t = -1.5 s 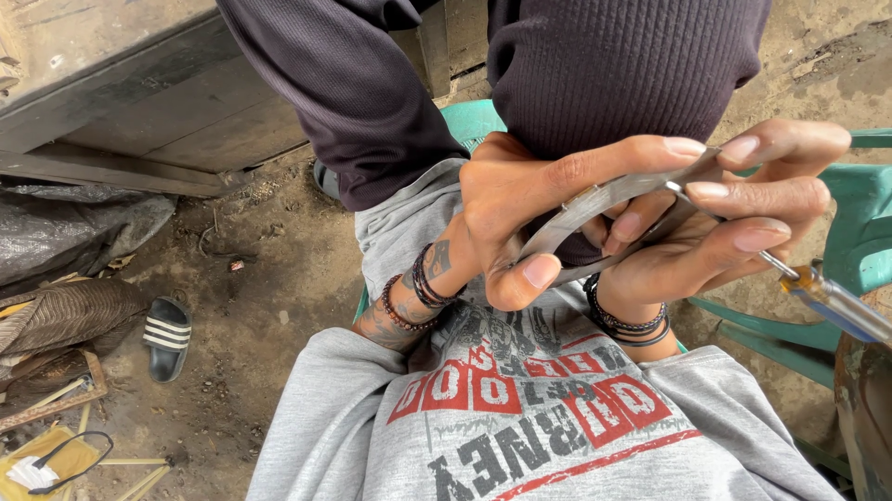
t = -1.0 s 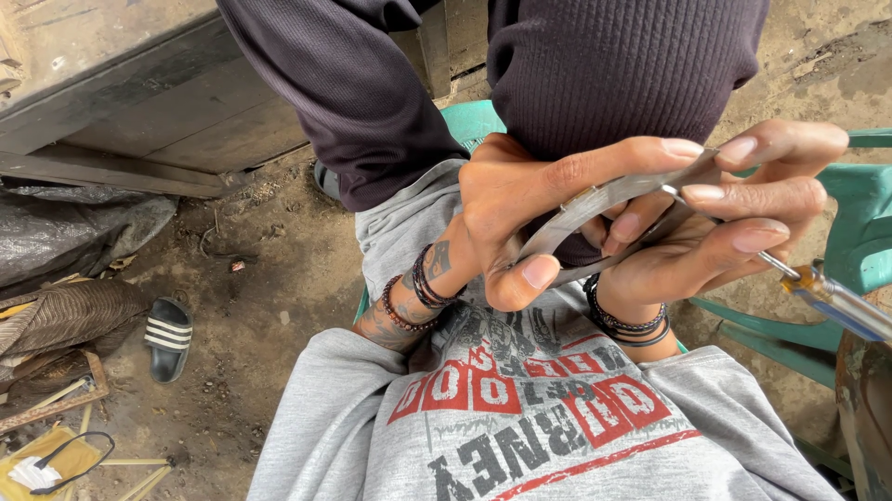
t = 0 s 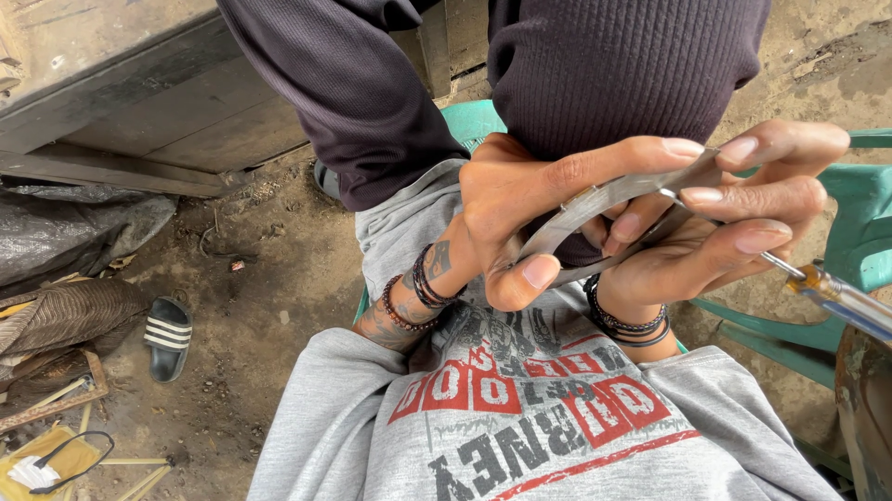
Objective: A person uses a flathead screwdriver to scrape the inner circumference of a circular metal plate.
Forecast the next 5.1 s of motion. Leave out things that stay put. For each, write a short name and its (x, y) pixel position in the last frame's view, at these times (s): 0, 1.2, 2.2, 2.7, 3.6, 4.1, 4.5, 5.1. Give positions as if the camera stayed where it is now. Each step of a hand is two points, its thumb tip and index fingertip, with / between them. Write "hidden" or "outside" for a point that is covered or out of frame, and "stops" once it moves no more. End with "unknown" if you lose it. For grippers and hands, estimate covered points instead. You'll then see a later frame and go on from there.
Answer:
right hand: (795, 227)/(712, 178) (788, 219)/(712, 187) (786, 218)/(722, 186) (793, 219)/(712, 183) (787, 221)/(719, 187) (787, 216)/(715, 182) (792, 215)/(715, 182) (785, 212)/(686, 209)

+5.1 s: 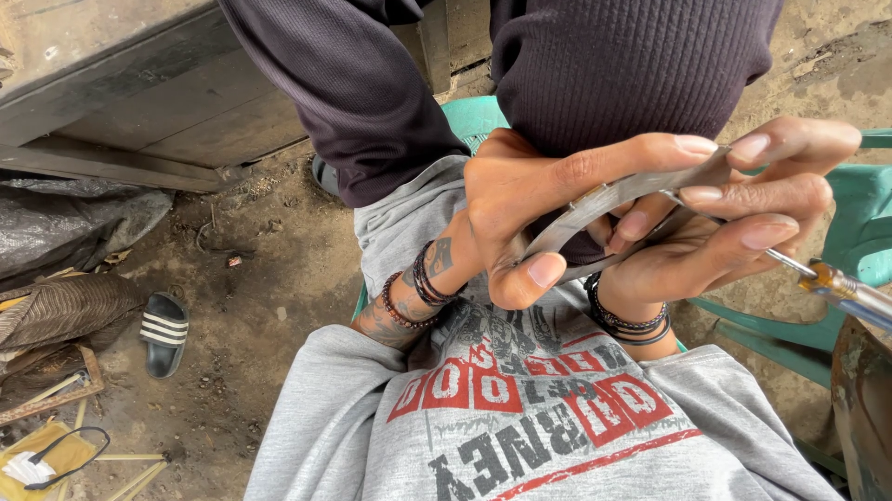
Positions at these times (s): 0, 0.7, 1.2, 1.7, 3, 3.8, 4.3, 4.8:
flathead screwdriver with clear handle: (817, 277) (800, 282) stops
right hand: (794, 214)/(692, 209) (800, 223)/(725, 180) (799, 215)/(719, 191) stops

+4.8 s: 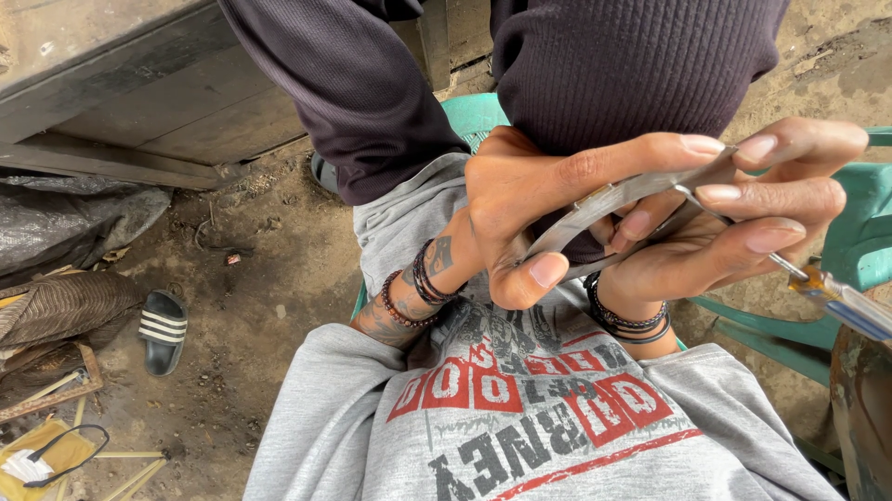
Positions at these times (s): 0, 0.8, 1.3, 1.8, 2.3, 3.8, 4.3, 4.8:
flathead screwdriver with clear handle: (808, 280) (810, 279) (811, 277) (812, 277) (804, 275) (796, 283) (757, 280) (760, 280)
right hand: (797, 220)/(727, 189) (799, 222)/(728, 185) (796, 218)/(728, 185) (797, 223)/(714, 197) (789, 214)/(713, 195) (776, 213)/(762, 149) (728, 214)/(718, 164) (724, 182)/(703, 168)

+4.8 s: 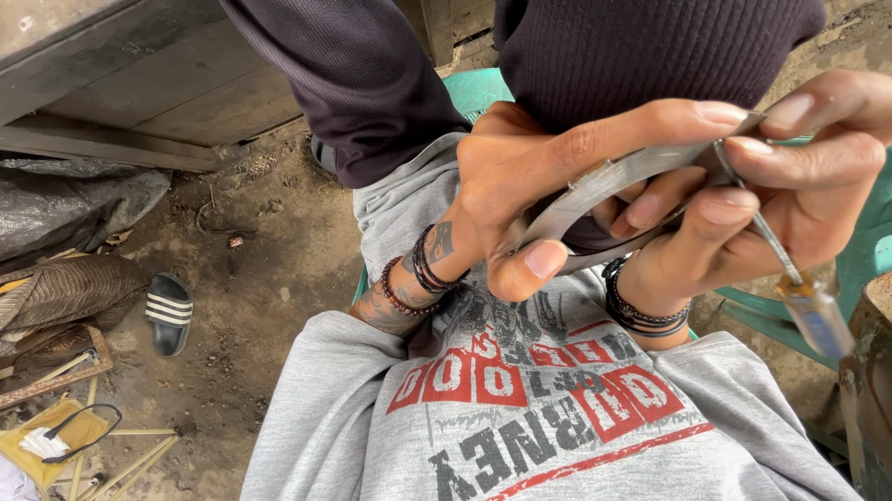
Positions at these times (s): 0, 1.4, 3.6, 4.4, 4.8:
circular metal ring plate: (633, 168) (633, 172) (647, 182) stops
flathead screwdriver with clear handle: (794, 276) (826, 277) hidden (822, 278) (822, 280)
left hand: (569, 246)/(707, 119) (566, 247)/(700, 128) (670, 290)/(710, 198) (654, 279)/(708, 157) (696, 262)/(714, 161)

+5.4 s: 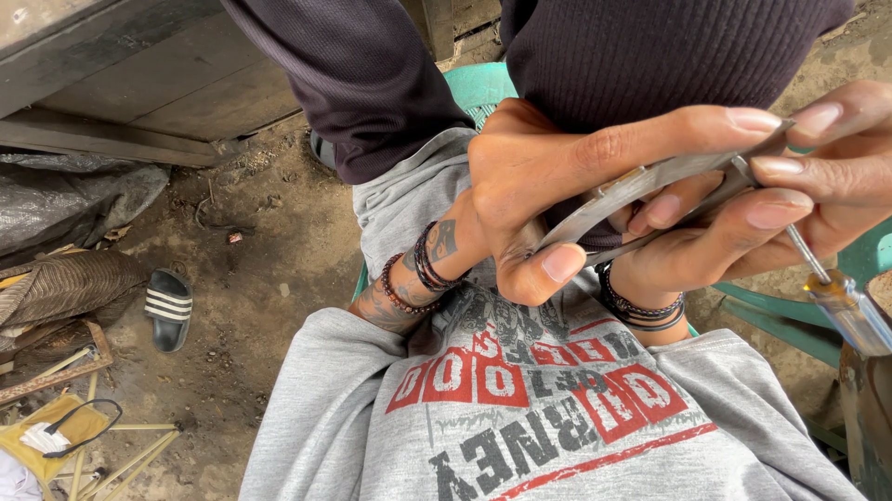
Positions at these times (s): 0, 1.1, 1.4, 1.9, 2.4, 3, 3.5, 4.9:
left hand: (690, 257)/(723, 139) (655, 263)/(721, 137) (645, 263)/(718, 142) (633, 261)/(715, 140) (597, 259)/(714, 135) (683, 260)/(725, 137) (672, 267)/(717, 159) (604, 259)/(714, 135)
right hand: (693, 218)/(794, 214) (743, 201)/(864, 182) (752, 205)/(878, 182) (763, 208)/(891, 179) (699, 235)/(792, 215) (694, 229)/(794, 213) (690, 234)/(796, 212) (630, 240)/(720, 216)

